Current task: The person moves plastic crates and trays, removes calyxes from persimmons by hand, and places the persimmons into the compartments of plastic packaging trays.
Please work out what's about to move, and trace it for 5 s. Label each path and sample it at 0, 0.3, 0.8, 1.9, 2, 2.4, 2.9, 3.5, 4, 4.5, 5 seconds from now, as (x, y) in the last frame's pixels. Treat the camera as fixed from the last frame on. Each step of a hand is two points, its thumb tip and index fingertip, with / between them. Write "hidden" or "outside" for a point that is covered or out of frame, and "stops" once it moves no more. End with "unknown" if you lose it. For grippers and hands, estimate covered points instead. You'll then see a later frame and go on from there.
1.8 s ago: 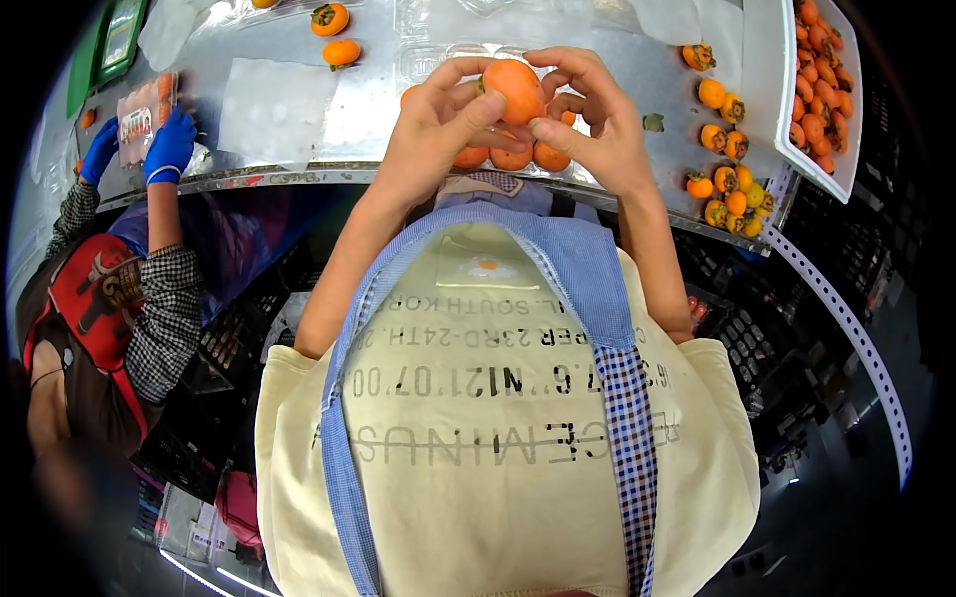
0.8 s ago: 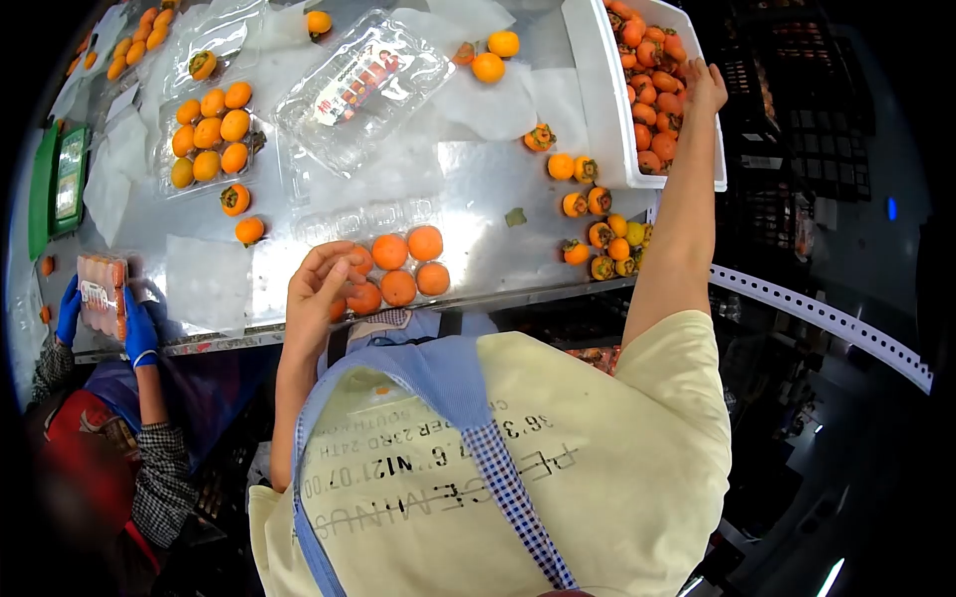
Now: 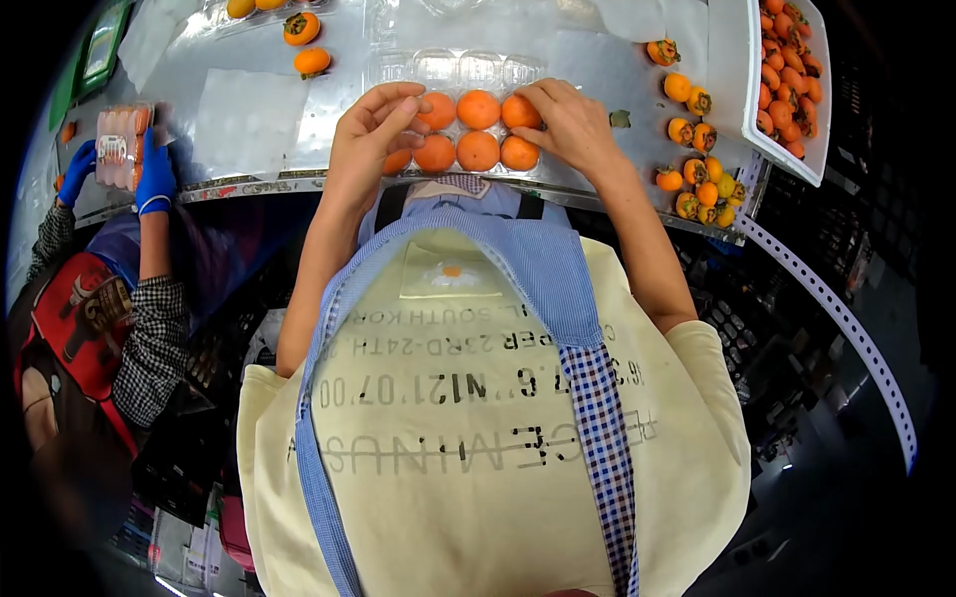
orange persimmon: (521, 110) (525, 107) (500, 114) (493, 114) (496, 111) (496, 112) (479, 118) (474, 122) (497, 99) (498, 104) (535, 79)
left hand: (413, 102)/(421, 93) (470, 129)/(462, 83) (503, 153)/(501, 80) (503, 150)/(494, 82) (507, 147)/(499, 75) (487, 110)/(497, 100) (460, 86)/(491, 112) (452, 84)/(491, 127) (455, 87)/(499, 130) (477, 104)/(481, 85) (413, 101)/(422, 90)
right hand: (521, 126)/(524, 96) (533, 115)/(525, 90) (533, 101)/(478, 110) (505, 107)/(474, 103) (510, 96)/(470, 105) (528, 85)/(476, 138) (492, 116)/(481, 88) (495, 112)/(477, 95) (507, 103)/(489, 79) (488, 132)/(497, 73) (534, 101)/(540, 60)

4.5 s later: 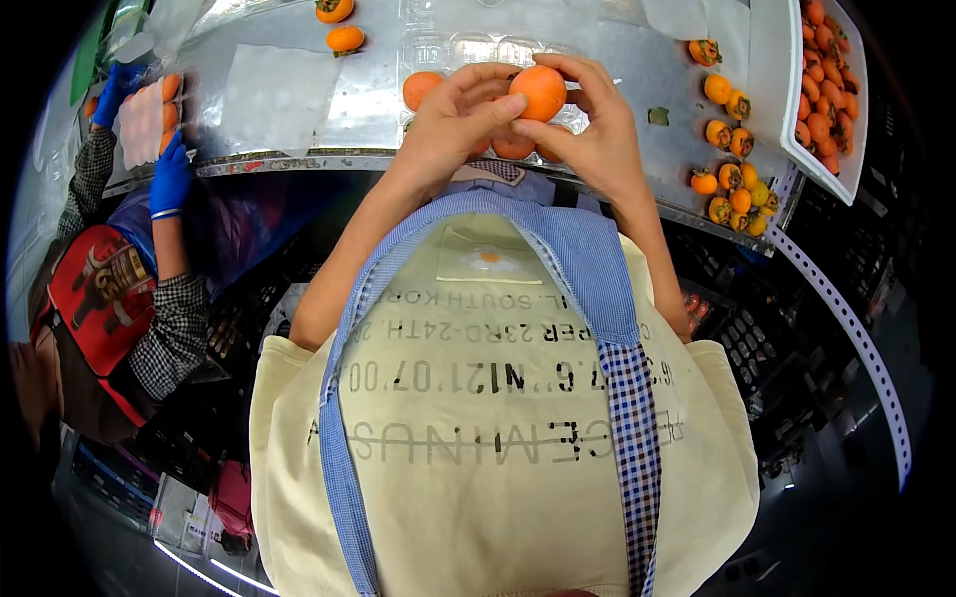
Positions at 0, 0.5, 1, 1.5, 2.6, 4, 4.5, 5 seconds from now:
orange persimmon: (538, 93) (575, 70) (563, 63) (525, 81) (544, 107) (563, 61) stops
orange persimmon: (510, 99) (510, 99) (510, 99) (510, 99) (510, 99) (510, 99) (507, 93) (486, 91)
left hand: (517, 92)/(521, 72) (450, 84)/(459, 74) (450, 90)/(457, 79) (540, 120)/(524, 42) (546, 155)/(540, 72) (442, 93)/(426, 57) (455, 97)/(450, 71) (474, 87)/(503, 64)
right hand: (526, 121)/(538, 61) (574, 93)/(581, 51) (567, 81)/(562, 43) (551, 122)/(568, 50) (571, 141)/(548, 68) (520, 112)/(525, 74) (517, 107)/(529, 73) (495, 120)/(505, 64)

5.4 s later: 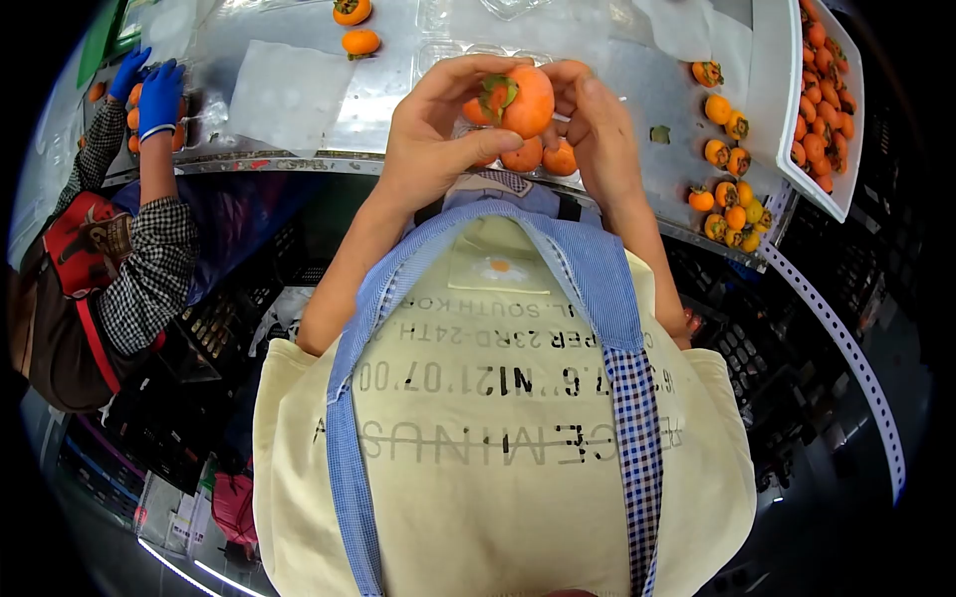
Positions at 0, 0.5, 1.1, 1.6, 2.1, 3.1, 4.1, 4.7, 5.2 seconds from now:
orange persimmon: (520, 101) (526, 118) (503, 126) (576, 106) (857, 105) hidden hidden hidden hidden
orange persimmon: (476, 109) (476, 109) (476, 109) (476, 109) (476, 109) (481, 107) (476, 94) (492, 94) (827, 150)
left hand: (518, 142)/(510, 59) (515, 158)/(511, 80) (501, 166)/(498, 83) (543, 170)/(501, 65) (511, 157)/(494, 111) (411, 120)/(411, 99) (447, 98)/(461, 83) (479, 127)/(470, 67) (451, 110)/(434, 73)
right hand: (563, 84)/(536, 66) (527, 150)/(533, 86) (539, 142)/(558, 75) (597, 112)/(570, 81) (850, 92)/(865, 108) (487, 118)/(487, 85) (473, 112)/(477, 69) (522, 74)/(460, 75) (844, 154)/(846, 149)

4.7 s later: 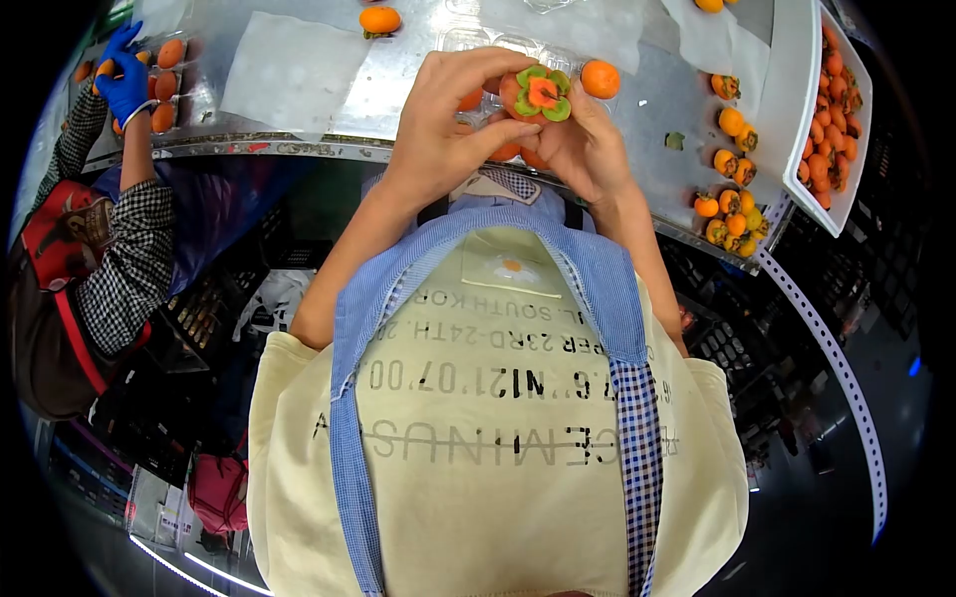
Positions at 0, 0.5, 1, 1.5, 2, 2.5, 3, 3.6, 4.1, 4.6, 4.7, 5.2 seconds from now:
orange persimmon: (535, 94) (834, 176) hidden hidden hidden hidden hidden hidden hidden hidden hidden hidden
orange persimmon: (466, 96) (464, 86) (466, 86) (492, 93) (592, 106) hidden hidden hidden hidden hidden hidden hidden
orange persimmon: (453, 136) (453, 136) (453, 136) (453, 136) (454, 138) (454, 139) (454, 114) (814, 115) hidden hidden hidden hidden
orange persimmon: (500, 146) (500, 146) (500, 146) (500, 146) (500, 146) (500, 146) (500, 146) (495, 140) (501, 140) (530, 115) (530, 122) (689, 78)
left hand: (526, 130)/(527, 66) (478, 102)/(463, 61) (492, 98)/(465, 66) (464, 90)/(503, 64) (505, 84)/(532, 93) (470, 150)/(464, 118) (456, 125)/(453, 99) (501, 155)/(502, 117) (511, 154)/(520, 115) (524, 96)/(534, 105) (534, 99)/(532, 110) (517, 91)/(523, 104)
right hand: (580, 82)/(509, 71) (850, 183)/(851, 178) (847, 180)/(859, 201) (606, 103)/(626, 53) (598, 127)/(596, 78) (816, 106)/(805, 89) (507, 134)/(503, 81) (812, 112)/(814, 105) (846, 155)/(862, 174) (541, 162)/(549, 94) (534, 161)/(546, 98) (728, 89)/(695, 65)

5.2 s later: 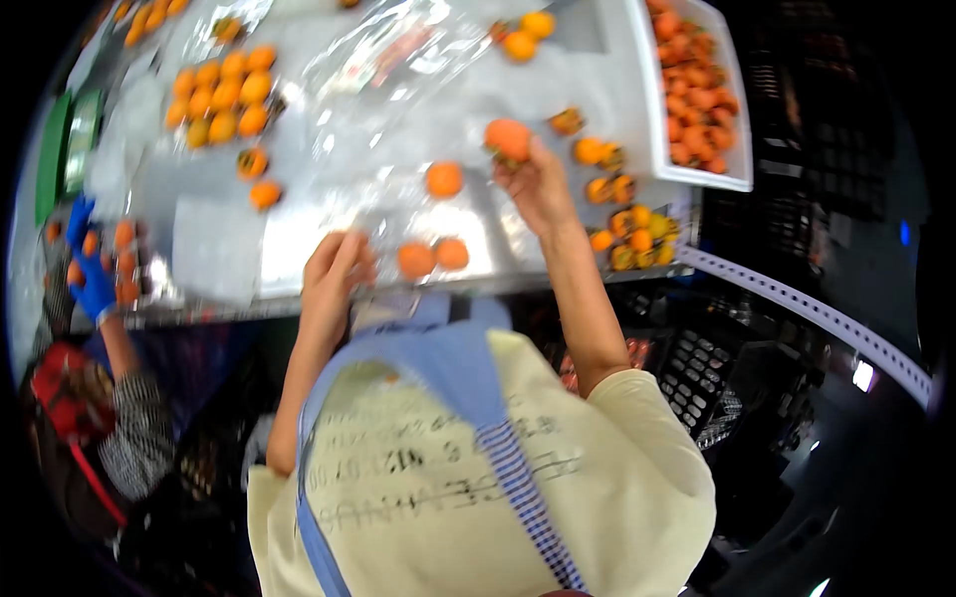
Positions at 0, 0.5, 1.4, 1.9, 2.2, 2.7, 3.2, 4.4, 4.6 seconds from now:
orange persimmon: (415, 260) (415, 260) (413, 251) (442, 226) (716, 132) hidden hidden hidden hidden
orange persimmon: (451, 254) (451, 254) (451, 254) (451, 254) (451, 254) (451, 254) (458, 254) (389, 235) (391, 235)
left hand: (351, 236)/(365, 241) (356, 240)/(360, 238) (406, 298)/(387, 242) (407, 288)/(381, 225) (351, 261)/(343, 231) (327, 249)/(322, 229) (347, 252)/(346, 235) (391, 272)/(371, 215) (394, 270)/(375, 215)
right hand: (531, 136)/(500, 129) (668, 55)/(676, 46) (418, 265)/(402, 239) (462, 219)/(416, 218) (713, 121)/(712, 123) (467, 253)/(472, 214) (458, 269)/(458, 237) (401, 252)/(383, 248) (398, 247)/(380, 241)

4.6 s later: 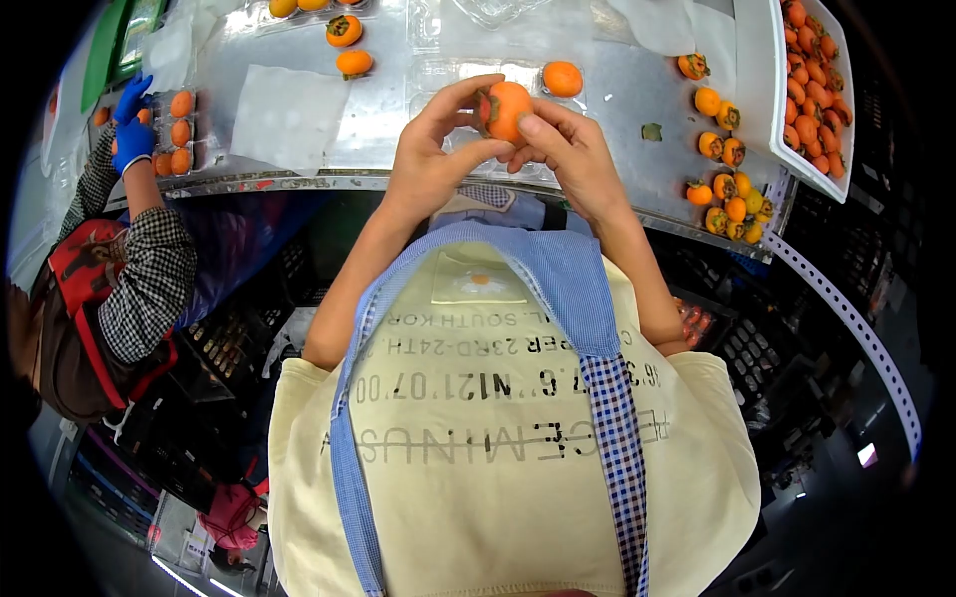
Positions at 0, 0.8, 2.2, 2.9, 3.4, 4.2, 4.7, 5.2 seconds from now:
orange persimmon: (562, 79) (562, 79) (562, 79) (562, 79) (562, 79) (633, 76) (658, 86) (692, 102)
orange persimmon: (506, 112) (499, 108) (498, 116) (507, 120) (858, 95) hidden hidden hidden
clear plastic compartment tray: (493, 115) (493, 115) (493, 115) (493, 115) (493, 115) (558, 112) (552, 96) (552, 96)
left hand: (508, 145)/(497, 82) (505, 141)/(488, 78) (504, 142)/(497, 91) (472, 99)/(522, 118) (400, 105)/(387, 89) (497, 50)/(486, 36) (493, 17)/(474, 2) (586, 86)/(589, 59)
right hand: (522, 118)/(496, 113) (527, 119)/(526, 97) (528, 117)/(529, 108) (505, 143)/(511, 93) (856, 84)/(881, 110) (648, 61)/(653, 54) outside/(618, 3) (665, 210)/(662, 204)

